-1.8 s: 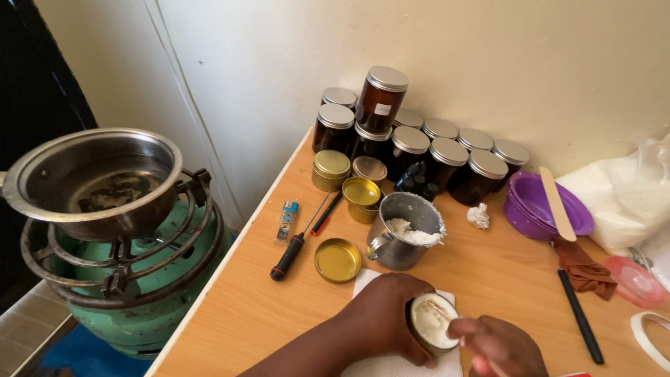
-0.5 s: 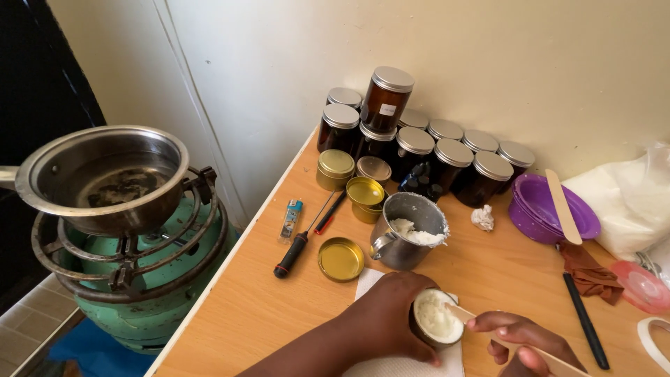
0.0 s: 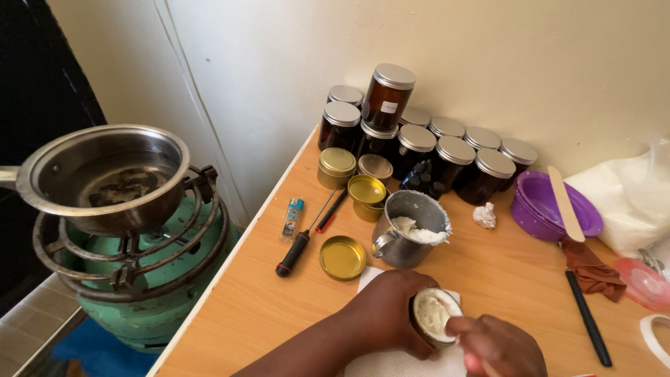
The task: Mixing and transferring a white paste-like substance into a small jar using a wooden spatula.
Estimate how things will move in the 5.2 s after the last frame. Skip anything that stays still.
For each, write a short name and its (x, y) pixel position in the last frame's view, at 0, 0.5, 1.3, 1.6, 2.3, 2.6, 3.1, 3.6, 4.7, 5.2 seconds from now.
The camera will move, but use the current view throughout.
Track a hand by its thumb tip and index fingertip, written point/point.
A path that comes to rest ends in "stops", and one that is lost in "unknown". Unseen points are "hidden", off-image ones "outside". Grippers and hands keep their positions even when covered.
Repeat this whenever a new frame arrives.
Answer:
wooden spatula with paste on its tip: (479, 356) (524, 292) (502, 343) (457, 342) (498, 294) (546, 310) (537, 300) (499, 307) (527, 282) (491, 312)
small gold tin of white paste: (434, 318) (435, 318) (437, 319) (436, 320) (435, 326) (439, 323) (437, 310) (427, 284) (430, 316) (430, 316)
left hand: (428, 358)/(433, 316) (430, 364)/(437, 312) (434, 373)/(438, 282) (427, 361)/(433, 316) (427, 368)/(433, 321) (424, 352)/(446, 306) (425, 320)/(441, 278) (408, 293)/(412, 267) (438, 275)/(406, 281) (405, 249)/(374, 261)
right hand: (469, 350)/(456, 345) (518, 277)/(495, 292) (513, 367)/(491, 350) (456, 371)/(448, 350) (507, 274)/(484, 287) (535, 298)/(506, 305) (539, 284)/(511, 296) (503, 295)/(489, 294) (532, 278)/(509, 256) (461, 312)/(452, 291)

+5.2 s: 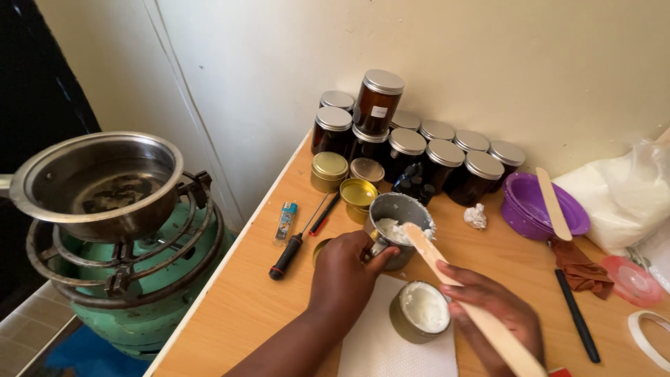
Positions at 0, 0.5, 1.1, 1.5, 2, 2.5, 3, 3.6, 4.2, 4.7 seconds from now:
wooden spatula with paste on its tip: (478, 309) (517, 310) (525, 271) (489, 259) (496, 259) (525, 246) (537, 247) (538, 256) (502, 271) (512, 254)
metal mug of white paste: (399, 229) (399, 230) (396, 222) (421, 229) (425, 236) (427, 239) (434, 241) (430, 240) (403, 225) (422, 241)
left hand: (396, 250)/(366, 262) (395, 250)/(366, 262) (391, 249)/(370, 260) (419, 265)/(396, 272) (428, 274)/(379, 281) (432, 282)/(387, 286) (434, 287)/(403, 282) (431, 283)/(406, 278) (409, 252)/(399, 240) (412, 260)/(382, 262)
right hand: (450, 310)/(441, 289) (499, 317)/(485, 300) (563, 274)/(530, 258) (516, 282)/(501, 255) (524, 277)/(510, 257) (560, 270)/(541, 243) (600, 266)/(565, 261) (611, 268)/(557, 264) (560, 313)/(519, 281) (576, 298)/(512, 263)

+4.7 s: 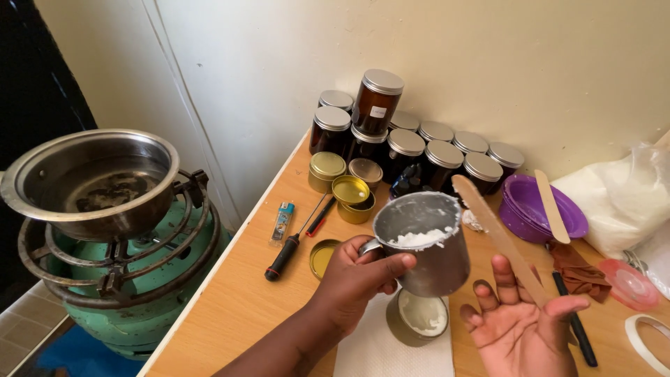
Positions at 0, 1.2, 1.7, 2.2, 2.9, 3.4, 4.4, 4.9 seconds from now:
wooden spatula with paste on its tip: (513, 257) (513, 252) (524, 265) (534, 286) (521, 314) (520, 288) (542, 309) (542, 289)
metal mug of white paste: (422, 243) (409, 226) (400, 228) (390, 227) (394, 235) (402, 241) (396, 225) (415, 238)
left hand: (412, 262)/(381, 264) (408, 268)/(365, 274) (404, 263)/(360, 273) (397, 262)/(361, 275) (402, 276)/(374, 289) (410, 277)/(377, 289) (408, 259)/(383, 259) (416, 277)/(377, 283)
right hand: (578, 302)/(512, 265) (581, 272)/(503, 266) (572, 278)/(529, 262) (546, 293)/(529, 255) (531, 306)/(508, 292) (524, 289)/(511, 269) (610, 296)/(546, 325) (609, 282)/(571, 278)

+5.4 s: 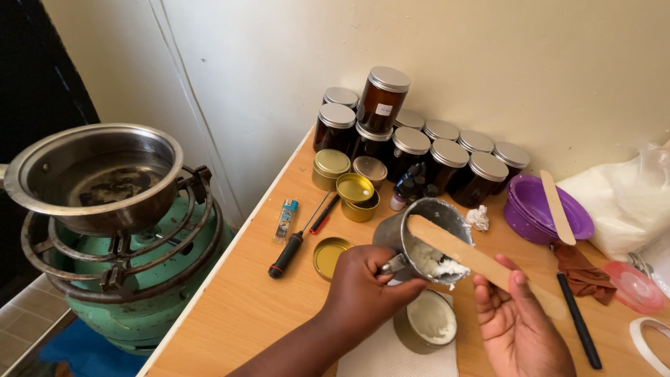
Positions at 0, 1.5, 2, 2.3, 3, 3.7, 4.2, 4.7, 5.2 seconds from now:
wooden spatula with paste on its tip: (488, 267) (516, 312) (517, 294) (541, 300) (508, 311) (512, 265) (551, 276) (525, 274) (520, 277)
metal mug of white paste: (424, 241) (397, 223) (394, 221) (386, 220) (394, 231) (418, 232) (399, 217) (413, 233) (409, 230)
left hand: (429, 282)/(393, 290) (409, 261)/(364, 275) (404, 249)/(392, 234) (397, 240)/(388, 231) (403, 249)/(391, 241) (419, 272)/(371, 280) (407, 254)/(377, 256) (389, 230)/(386, 260) (391, 235)/(394, 257)
right hand: (519, 276)/(501, 259) (530, 307)/(510, 290) (534, 317)/(517, 299) (562, 314)/(543, 307) (520, 333)/(514, 330) (548, 267)/(527, 260) (584, 274)/(565, 271) (567, 270)/(545, 268) (562, 270)/(540, 268)

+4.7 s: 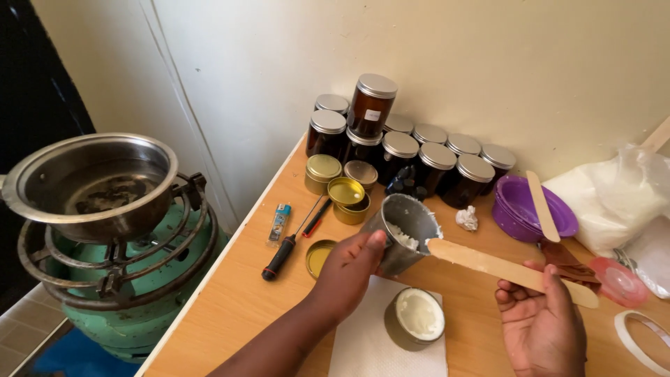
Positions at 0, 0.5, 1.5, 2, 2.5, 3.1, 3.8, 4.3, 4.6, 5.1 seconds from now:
wooden spatula with paste on its tip: (512, 272) (507, 275) (530, 321) (487, 339) (463, 345) (488, 323) (519, 338) (449, 344) stops
left hand: (378, 232)/(376, 261) (381, 237)/(385, 259) (409, 358)/(428, 277) (410, 360)/(427, 282) (407, 365)/(426, 296) (406, 366)/(423, 297) (403, 362)/(427, 298) (416, 363)/(422, 317) (411, 358)/(416, 320) (407, 365)/(418, 321)
right hand: (551, 267)/(531, 266) (547, 267)/(525, 266) (529, 317)/(513, 309) (503, 371)/(498, 335) (464, 366)/(463, 351) (483, 321)/(463, 317) (528, 343)/(504, 324) (433, 356)/(435, 358) unknown

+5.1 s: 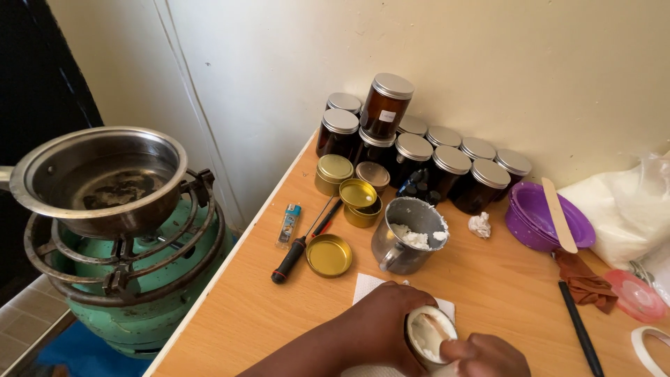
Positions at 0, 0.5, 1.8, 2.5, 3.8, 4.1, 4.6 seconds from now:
wooden spatula with paste on its tip: (459, 351) (503, 325) (475, 348) (453, 355) (468, 354) (446, 352) (504, 328)
left hand: (419, 375)/(431, 330) outside/(430, 331) outside/(439, 316) (410, 375)/(430, 336) outside/(437, 290) (423, 374)/(427, 341) (410, 374)/(418, 339)
right hand: (458, 358)/(463, 372) (481, 328)/(464, 331) outside/(491, 363) outside/(439, 367) outside/(473, 361) (447, 372)/(441, 370) (481, 319)/(468, 325)

